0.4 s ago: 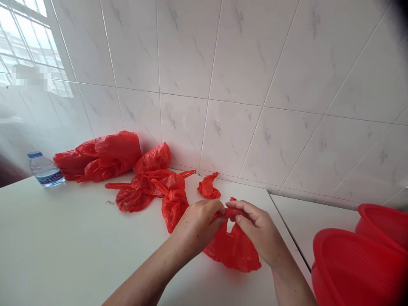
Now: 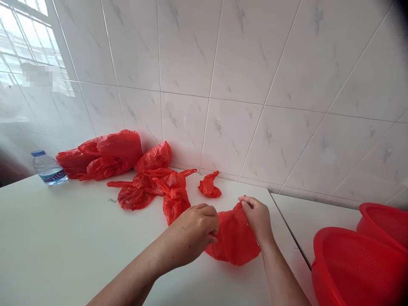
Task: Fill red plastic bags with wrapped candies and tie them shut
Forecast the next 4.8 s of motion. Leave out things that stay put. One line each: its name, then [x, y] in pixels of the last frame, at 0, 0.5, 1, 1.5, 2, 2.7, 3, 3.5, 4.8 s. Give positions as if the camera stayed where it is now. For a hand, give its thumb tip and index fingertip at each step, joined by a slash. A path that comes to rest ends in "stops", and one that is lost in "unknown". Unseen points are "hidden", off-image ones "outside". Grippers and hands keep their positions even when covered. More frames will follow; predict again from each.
knotted red plastic bag: [232, 237] [226, 242] [216, 243] [218, 242] [226, 258] [229, 260] [225, 259] [193, 244] [116, 217]
tied red bag of candies with loop handle: [175, 205] [175, 205] [175, 205] [175, 205] [175, 205] [175, 205] [175, 205] [175, 205] [158, 209]
left hand: [211, 234]/[211, 241] [217, 263]/[215, 215] unknown
right hand: [243, 201]/[237, 199] [238, 249]/[230, 214] [217, 236]/[221, 241] [221, 233]/[219, 230] [236, 222]/[219, 230] [237, 216]/[238, 231] [242, 214]/[235, 219] [248, 213]/[238, 215] [244, 215]/[236, 217]

